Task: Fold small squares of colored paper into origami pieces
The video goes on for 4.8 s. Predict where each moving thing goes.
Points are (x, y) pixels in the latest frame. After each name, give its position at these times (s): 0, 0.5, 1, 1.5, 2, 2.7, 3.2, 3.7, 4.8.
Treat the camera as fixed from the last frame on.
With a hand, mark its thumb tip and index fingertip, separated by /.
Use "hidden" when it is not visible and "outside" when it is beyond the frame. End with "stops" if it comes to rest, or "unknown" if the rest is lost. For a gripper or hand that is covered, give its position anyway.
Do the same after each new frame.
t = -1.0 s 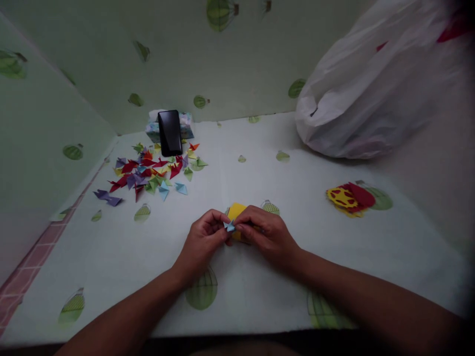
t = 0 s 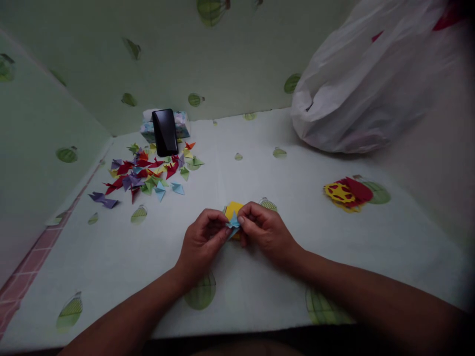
light blue origami piece: (234, 224) (230, 221) (229, 223) (228, 224) (226, 221) (189, 216) (236, 223) (231, 226) (234, 228)
left hand: (232, 229)/(227, 223) (230, 225)/(227, 221) (230, 225)/(227, 220) (230, 227)/(230, 223) (224, 220)/(222, 218) (192, 217)/(187, 214) (233, 218)/(228, 211) (227, 214)/(228, 221) (225, 217)/(224, 214)
right hand: (237, 218)/(242, 224) (238, 219)/(238, 217) (236, 225)/(236, 227) (237, 225)/(235, 228) (239, 223)/(239, 225) (236, 222)/(234, 216) (241, 217)/(241, 222) (238, 221)/(237, 228) (236, 222)/(238, 223)

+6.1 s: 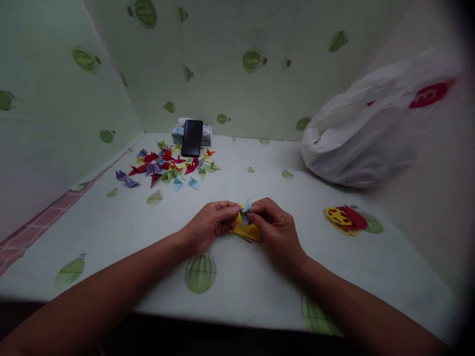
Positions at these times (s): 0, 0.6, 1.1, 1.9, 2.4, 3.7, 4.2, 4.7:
light blue origami piece: (246, 212) (244, 216) (223, 190) (154, 195) stops
left hand: (243, 210)/(242, 214) (242, 208)/(236, 214) (257, 267)/(247, 271) (258, 286)/(252, 283) (240, 220)/(241, 206) (238, 224)/(248, 224) (239, 229)/(246, 226) (235, 235)/(244, 225)
right hand: (250, 215)/(251, 218) (249, 215)/(249, 218) (226, 188)/(229, 191) (166, 185)/(163, 182) (250, 241)/(245, 216) (263, 226)/(255, 225) (258, 237)/(255, 228) (258, 240)/(253, 227)

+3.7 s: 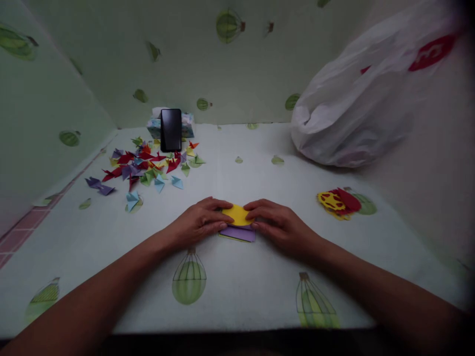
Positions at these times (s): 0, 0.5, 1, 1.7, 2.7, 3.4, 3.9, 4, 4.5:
yellow paper square: (237, 216) (238, 222) (236, 223) (238, 217) (244, 229) (243, 228) (241, 226) (242, 227) (238, 233)
left hand: (226, 225)/(237, 222) (228, 229)/(236, 224) (224, 236)/(234, 223) (227, 225)/(229, 227) (238, 227)/(234, 222) (228, 218)/(229, 218) (230, 220)/(236, 216) (228, 217)/(237, 216) (239, 224)/(238, 230)
right hand: (253, 223)/(245, 223) (249, 235)/(245, 226) (249, 239)/(243, 225) (253, 225)/(248, 227) (252, 227)/(253, 222) (262, 227)/(256, 233) (263, 229)/(254, 238) (263, 229)/(256, 239) (258, 236)/(252, 250)

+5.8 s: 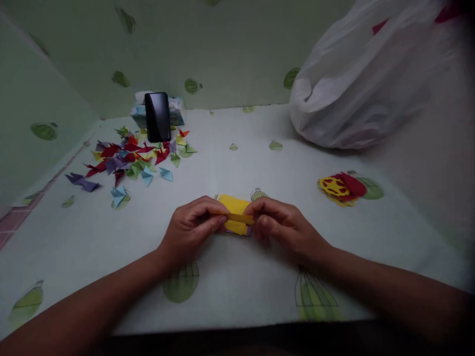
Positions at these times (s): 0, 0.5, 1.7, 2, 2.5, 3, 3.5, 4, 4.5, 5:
yellow paper square: (238, 219) (236, 223) (233, 220) (233, 221) (234, 220) (233, 222) (235, 222) (236, 223) (239, 231) (238, 231)
left hand: (227, 219)/(232, 219) (232, 223)/(233, 222) (231, 217)/(226, 216) (231, 219)/(228, 219) (233, 220)/(231, 218) (232, 220)/(232, 219) (230, 218)/(229, 219) (231, 221)/(230, 222) (236, 228)/(233, 232) (238, 228)/(234, 233)
right hand: (250, 220)/(247, 223) (247, 224)/(249, 229) (245, 221)/(254, 232) (244, 223)/(247, 226) (244, 234)/(229, 209) (240, 239)/(227, 209) (245, 230)/(235, 210) (242, 230)/(241, 227) (246, 229)/(251, 239) (242, 231)/(249, 242)

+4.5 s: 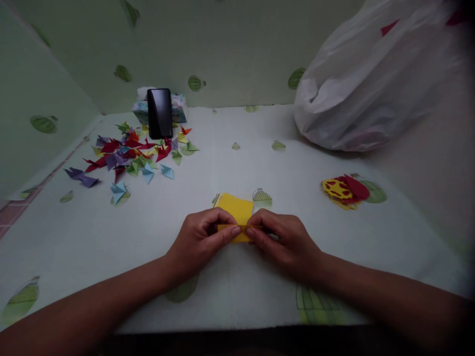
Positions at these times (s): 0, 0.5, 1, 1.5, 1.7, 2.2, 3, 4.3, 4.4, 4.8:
yellow paper square: (241, 231) (240, 232) (239, 230) (238, 221) (240, 229) (235, 228) (237, 229) (232, 234) stops
left hand: (238, 228)/(235, 233) (240, 228)/(236, 233) (239, 228)/(232, 236) (244, 229)/(235, 239) (245, 231)/(235, 241) (242, 225)/(232, 229) (236, 221)/(229, 232) (231, 223)/(233, 222) stops
right hand: (249, 229)/(254, 240) (244, 231)/(252, 243) (247, 224)/(250, 233) (244, 225)/(254, 233) (242, 231)/(259, 244) (241, 230)/(250, 239) (245, 227)/(251, 229) (252, 228)/(249, 227) (252, 229)/(248, 228) (254, 230)/(246, 236)

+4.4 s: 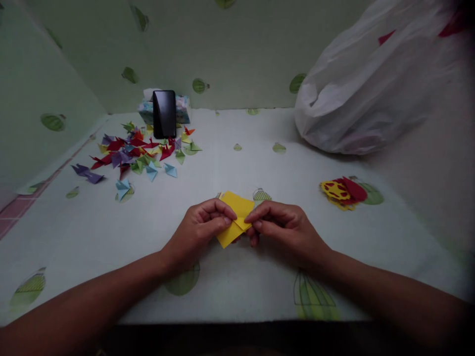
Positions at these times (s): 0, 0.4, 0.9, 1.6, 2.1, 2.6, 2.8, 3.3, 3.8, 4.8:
left hand: (232, 220)/(234, 218) (234, 216)/(236, 216) (235, 215)/(233, 212) (234, 214)/(232, 210) (239, 226)/(242, 217) (236, 222)/(241, 220) (233, 224)/(240, 224) (231, 225)/(240, 228) (231, 226)/(241, 230) (239, 221)/(237, 229)
right hand: (252, 225)/(248, 224) (255, 226)/(246, 231) (251, 219)/(249, 216) (247, 219)/(249, 224) (249, 219)/(255, 223) (251, 222)/(255, 227) (251, 221)/(255, 226) (248, 218)/(250, 228) (245, 223)/(251, 229) (245, 220)/(254, 236)

